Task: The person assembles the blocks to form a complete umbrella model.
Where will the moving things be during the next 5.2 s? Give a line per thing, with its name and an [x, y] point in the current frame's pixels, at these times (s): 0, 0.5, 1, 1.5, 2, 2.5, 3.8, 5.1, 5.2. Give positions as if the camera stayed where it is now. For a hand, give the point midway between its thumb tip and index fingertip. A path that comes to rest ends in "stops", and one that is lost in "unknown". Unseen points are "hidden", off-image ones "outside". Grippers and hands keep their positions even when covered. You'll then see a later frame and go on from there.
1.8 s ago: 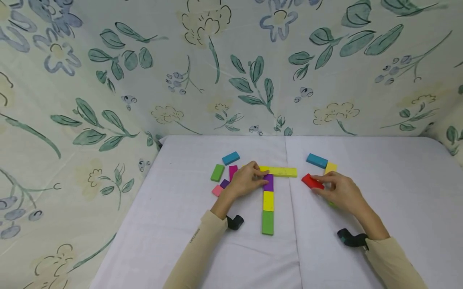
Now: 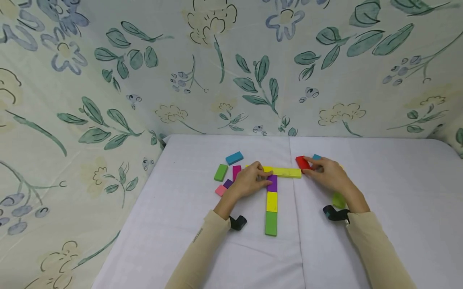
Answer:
right hand: [309, 165] [307, 165] [307, 164] [311, 163] [310, 165] [311, 166] [317, 162] [334, 161] [332, 158]

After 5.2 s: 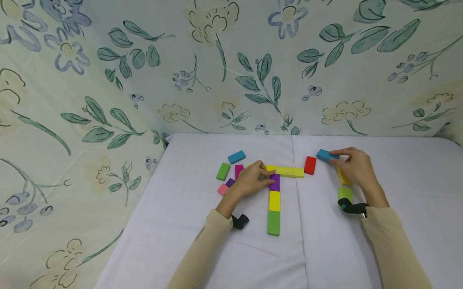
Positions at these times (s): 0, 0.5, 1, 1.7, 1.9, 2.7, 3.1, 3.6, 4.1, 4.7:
blue block: [328, 156] [308, 147] [307, 148] stops
right hand: [335, 157] [317, 147] [315, 148] [314, 149] [313, 150] [346, 159] [349, 171] [348, 175] stops

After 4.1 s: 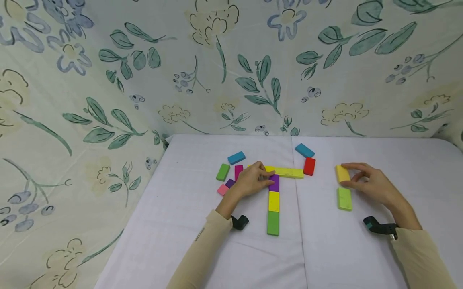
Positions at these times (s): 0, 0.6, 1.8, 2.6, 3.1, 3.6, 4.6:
pale yellow block: [343, 174] [340, 171] [339, 169] [339, 168] [339, 166] [307, 141] [283, 141]
right hand: [345, 175] [344, 173] [346, 170] [349, 171] [348, 167] [315, 143] [290, 142]

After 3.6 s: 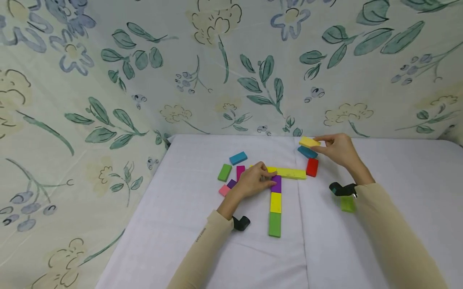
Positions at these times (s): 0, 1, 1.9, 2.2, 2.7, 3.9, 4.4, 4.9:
pale yellow block: [310, 142] [286, 142] [289, 145] [289, 144] [289, 144] [286, 143] stops
right hand: [318, 144] [293, 143] [298, 143] [310, 147] [312, 152] [290, 143] [288, 145] [292, 143]

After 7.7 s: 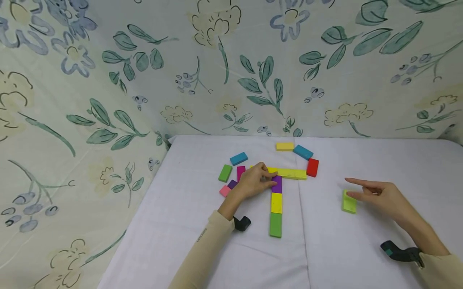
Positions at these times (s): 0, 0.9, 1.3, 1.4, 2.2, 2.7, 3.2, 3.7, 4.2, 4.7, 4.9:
lime green block: [349, 201] [346, 185] [342, 182] [341, 182] [297, 149] [264, 145] stops
right hand: [353, 187] [357, 186] [354, 187] [353, 187] [304, 152] [271, 145] [272, 145] [272, 145] [295, 138] [312, 156] [312, 157]

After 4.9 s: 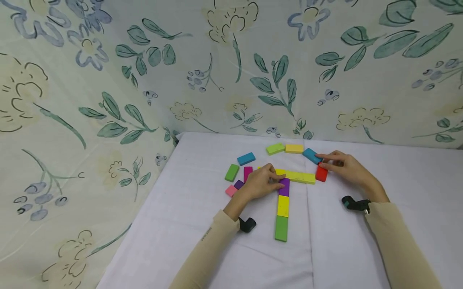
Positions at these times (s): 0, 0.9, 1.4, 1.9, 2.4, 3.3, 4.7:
blue block: [247, 159] [247, 159] [247, 159] [247, 159] [248, 159] [258, 152] [261, 154]
left hand: [289, 182] [289, 182] [290, 182] [277, 163] [251, 159] [260, 154] [265, 156]

